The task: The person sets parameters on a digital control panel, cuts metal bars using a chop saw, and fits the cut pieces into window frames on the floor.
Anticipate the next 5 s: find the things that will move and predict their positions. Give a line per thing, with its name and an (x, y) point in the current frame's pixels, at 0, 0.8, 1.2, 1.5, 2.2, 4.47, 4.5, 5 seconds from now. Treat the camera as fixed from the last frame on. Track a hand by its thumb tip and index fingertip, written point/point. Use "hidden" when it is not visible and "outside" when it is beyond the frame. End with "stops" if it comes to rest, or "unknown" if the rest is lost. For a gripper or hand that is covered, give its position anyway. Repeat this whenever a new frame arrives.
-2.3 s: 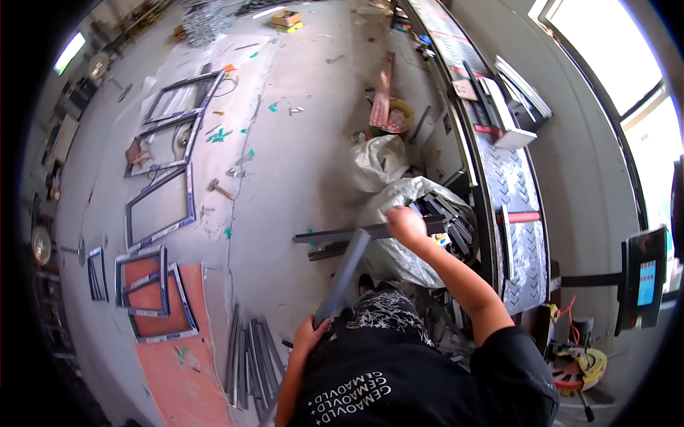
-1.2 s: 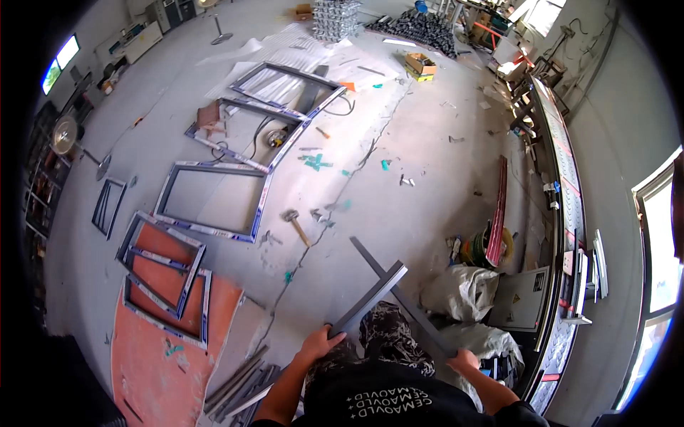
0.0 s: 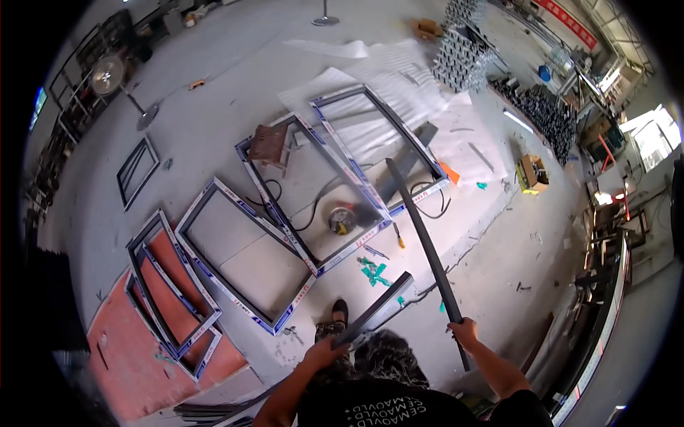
long dark gray metal bar: (329, 350) (351, 288) (356, 274) (351, 270) (328, 229) (353, 184) stops
long dark gray metal bar: (329, 350) (359, 278) (362, 259) (355, 254) (333, 215) (345, 196) stops
long dark gray metal bar: (436, 265) (429, 194) (407, 178) (402, 191) (379, 185) stops
long dark gray metal bar: (436, 265) (429, 194) (407, 178) (402, 191) (379, 185) stops
left hand: (350, 348)/(339, 344) (389, 285)/(369, 289) (393, 271)/(378, 275) (385, 267)/(372, 270) (371, 236)/(369, 225) (366, 214)/(365, 211) (365, 215)/(364, 213) (371, 207)/(372, 208)
right hand: (449, 326)/(453, 329) (446, 249)/(452, 253) (429, 218)/(434, 217) (430, 241)/(434, 235) (389, 253)/(388, 246) (361, 198)/(363, 191) (360, 198)/(362, 191) (357, 193)/(358, 189)

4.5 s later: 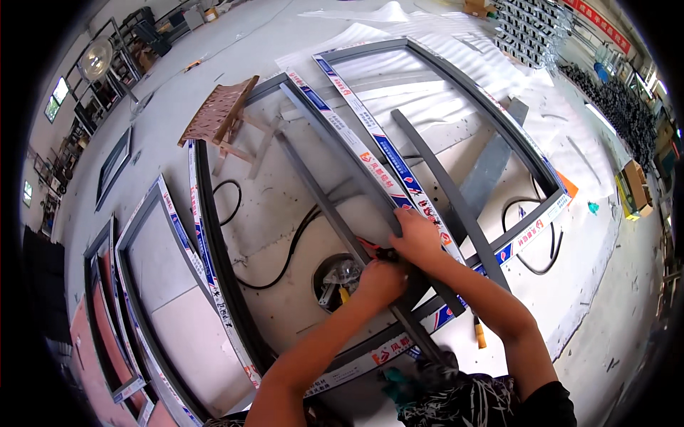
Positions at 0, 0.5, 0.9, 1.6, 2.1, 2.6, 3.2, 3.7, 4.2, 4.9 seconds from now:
long dark gray metal bar: (374, 195) (372, 195) (374, 197) (371, 196) (377, 211) (374, 220) (365, 212) (383, 214) (388, 219) (389, 208)
gray window frame with printed tape: (305, 235) (305, 235) (305, 235) (305, 235) (305, 235) (305, 235) (309, 251) (308, 244) stops
left hand: (401, 278)/(399, 271) (420, 258)/(422, 259) (420, 260)/(422, 260) (421, 258)/(422, 258) (403, 261)/(410, 261) (400, 263)/(408, 264) (394, 264)/(398, 266) (409, 257)/(415, 257) (421, 254)/(423, 258) (431, 252)/(427, 260)
right hand: (394, 234)/(400, 217) (386, 221)/(390, 209) (387, 223)/(390, 211) (385, 222)/(391, 208) (423, 224)/(423, 216) (430, 245)/(432, 231) (436, 326)/(440, 297) (440, 256)/(443, 237) (445, 249)/(441, 236) (392, 224)/(409, 200)

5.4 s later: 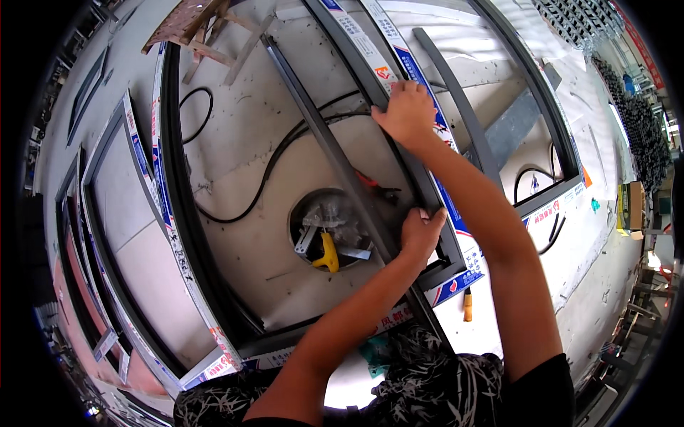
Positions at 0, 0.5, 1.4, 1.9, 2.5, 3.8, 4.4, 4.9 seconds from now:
long dark gray metal bar: (393, 133) (396, 129) (383, 118) (379, 111) stops
long dark gray metal bar: (347, 176) (347, 176) (347, 176) (392, 169) (476, 43) (96, 141) (215, 229) (218, 210)
left hand: (445, 208)/(435, 214) (451, 202)/(432, 202) (447, 228)/(435, 212) (390, 221)/(379, 220) (462, 201)/(449, 210) (108, 35)/(118, 50) (209, 199)/(206, 198) (209, 184)/(209, 180)
right hand: (377, 111)/(400, 89) (372, 101)/(397, 81) (351, 186)/(370, 143) (395, 189)/(405, 163) (466, 47)/(509, 57) (326, 61)/outside (253, 323)/(261, 311) (227, 272)/(237, 268)

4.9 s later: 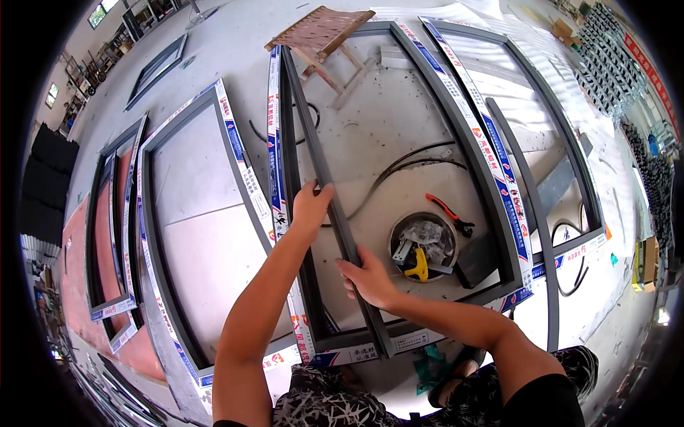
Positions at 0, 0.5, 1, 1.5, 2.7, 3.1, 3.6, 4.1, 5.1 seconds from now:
long dark gray metal bar: (335, 208) (324, 213) (302, 228) (300, 227) (296, 215) (298, 210) (286, 204) (284, 216) (283, 168)
long dark gray metal bar: (537, 205) (537, 205) (537, 205) (537, 205) (537, 205) (537, 205) (537, 205) (537, 205) (542, 226)
long dark gray metal bar: (537, 205) (537, 205) (537, 205) (537, 205) (537, 205) (537, 205) (537, 205) (537, 205) (545, 226)
gray window frame with printed tape: (387, 187) (387, 187) (387, 187) (387, 187) (387, 187) (387, 187) (381, 183) (387, 192) (376, 176)
left hand: (332, 184)/(323, 182) (301, 189)/(294, 183) (289, 227)/(279, 236) (304, 212)/(279, 222) (294, 151)/(268, 156) (295, 147)/(270, 152) (301, 236)/(262, 217) (297, 256)/(268, 235) (294, 211)/(283, 184)
right hand: (337, 262)/(344, 262) (317, 245)/(326, 246) (295, 240)/(307, 238) (297, 250)/(299, 248) (283, 279)/(311, 261) (287, 282)/(316, 263) (468, 272)/(469, 262) (504, 314)/(516, 296) (547, 296)/(554, 293)

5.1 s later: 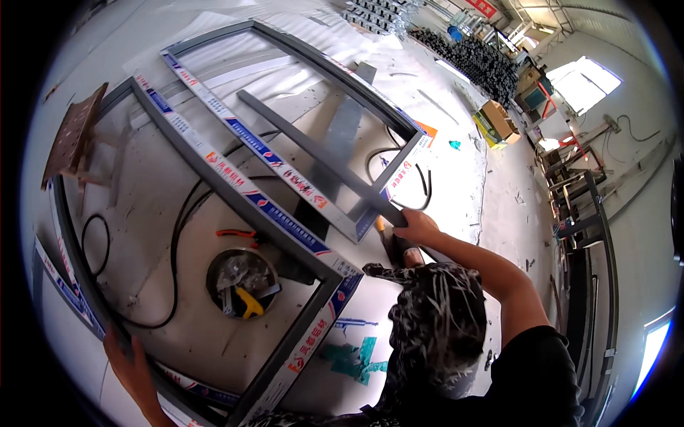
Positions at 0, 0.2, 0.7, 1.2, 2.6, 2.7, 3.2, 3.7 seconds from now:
long dark gray metal bar: (98, 310) (113, 302) stops
long dark gray metal bar: (347, 176) (376, 156) (379, 140) (387, 142) (384, 136) (384, 137) (354, 100) (297, 91)
long dark gray metal bar: (347, 176) (377, 155) (380, 138) (388, 141) (384, 136) (385, 136) (384, 126) (384, 126)
gray window frame with printed tape: (299, 117) (299, 117) (322, 129) (333, 130) (334, 115) (333, 115) (363, 94) (363, 94)
left hand: (129, 339)/(107, 322) (217, 281)/(206, 241) (372, 230)/(353, 205) (367, 239)/(350, 218) (379, 209)/(359, 208) (379, 209)/(359, 209) (350, 134)/(353, 95) (311, 123)/(296, 123)
right hand: (396, 231)/(403, 222) (411, 188)/(419, 183) (419, 170)/(426, 166) (408, 147)/(397, 139) (423, 180)/(427, 181) (424, 180)/(431, 175) (441, 159)/(441, 137) (396, 131)/(399, 95)

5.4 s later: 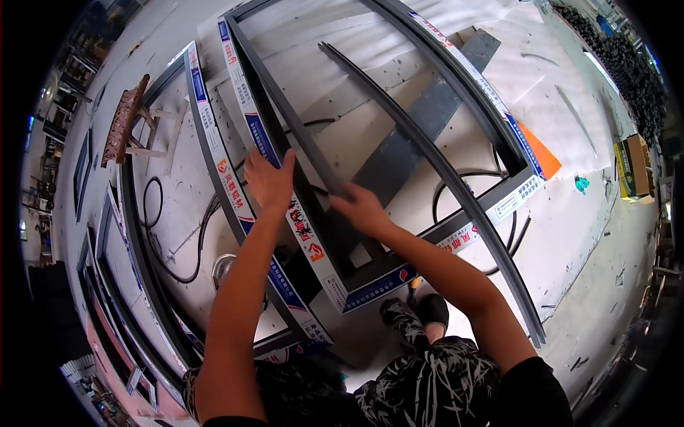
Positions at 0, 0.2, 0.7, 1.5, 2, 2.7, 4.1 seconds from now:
long dark gray metal bar: (312, 152) (312, 156) (311, 160) (291, 125) stops
long dark gray metal bar: (444, 165) (444, 165) (444, 165) (424, 151) (446, 75) (453, 60) (476, 82)
gray window frame with printed tape: (374, 133) (375, 137) (372, 137) (369, 105) stops
left hand: (286, 153)/(258, 152) (295, 163)/(276, 178) (287, 164)/(282, 177) (329, 106)/(335, 115) (471, 178)/(469, 182) (501, 158)/(493, 161) (508, 152)/(496, 155)
right hand: (337, 199)/(342, 183) (332, 200)/(338, 182) (328, 200)/(336, 186) (501, 284)/(499, 278) (455, 108)/(462, 123) (454, 101)/(461, 117) (490, 111)/(494, 116)

